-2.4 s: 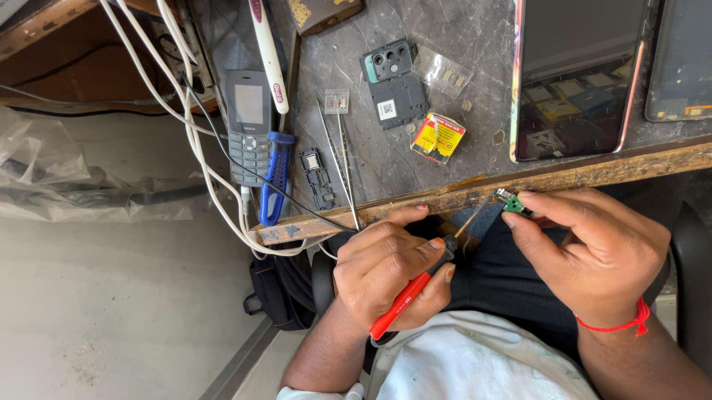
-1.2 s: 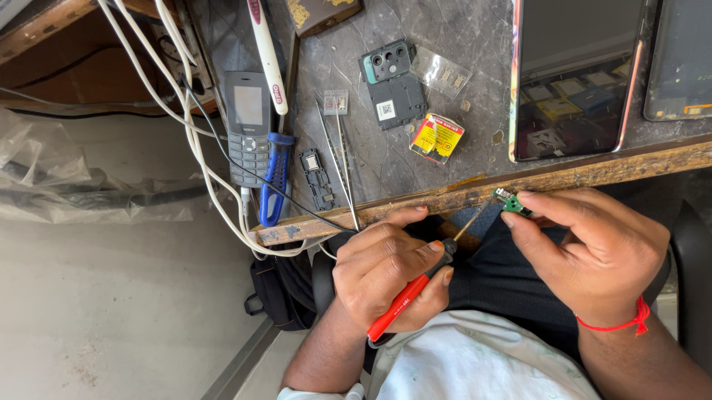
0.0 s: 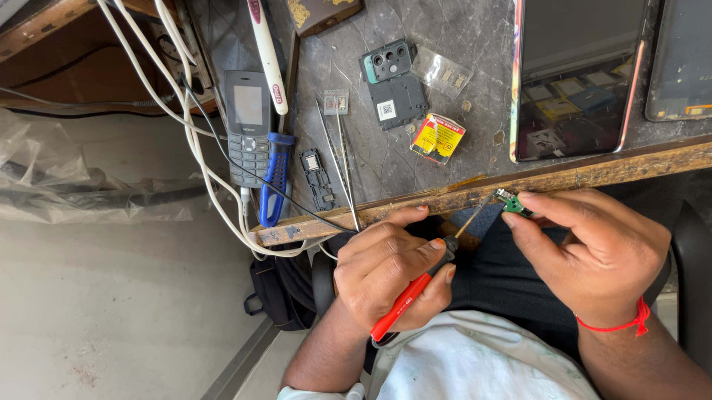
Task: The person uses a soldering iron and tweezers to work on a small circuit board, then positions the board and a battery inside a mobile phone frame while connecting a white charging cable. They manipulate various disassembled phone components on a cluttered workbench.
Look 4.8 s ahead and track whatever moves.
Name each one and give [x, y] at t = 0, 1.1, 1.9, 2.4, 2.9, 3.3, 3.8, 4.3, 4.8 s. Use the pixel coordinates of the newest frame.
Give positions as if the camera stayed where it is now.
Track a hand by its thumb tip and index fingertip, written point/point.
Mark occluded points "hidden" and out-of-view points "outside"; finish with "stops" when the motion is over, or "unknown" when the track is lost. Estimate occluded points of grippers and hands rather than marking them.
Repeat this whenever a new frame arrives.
red-handled soldering iron: [426, 278] [420, 281] [416, 271] [417, 267] [423, 274] [424, 275] [421, 275] [410, 278] [416, 271]
left hand: [451, 263]/[437, 253] [449, 267]/[431, 255] [445, 260]/[427, 247] [443, 254]/[429, 243] [440, 260]/[444, 244] [442, 260]/[446, 243] [439, 264]/[440, 246] [432, 268]/[429, 249] [437, 264]/[431, 247]

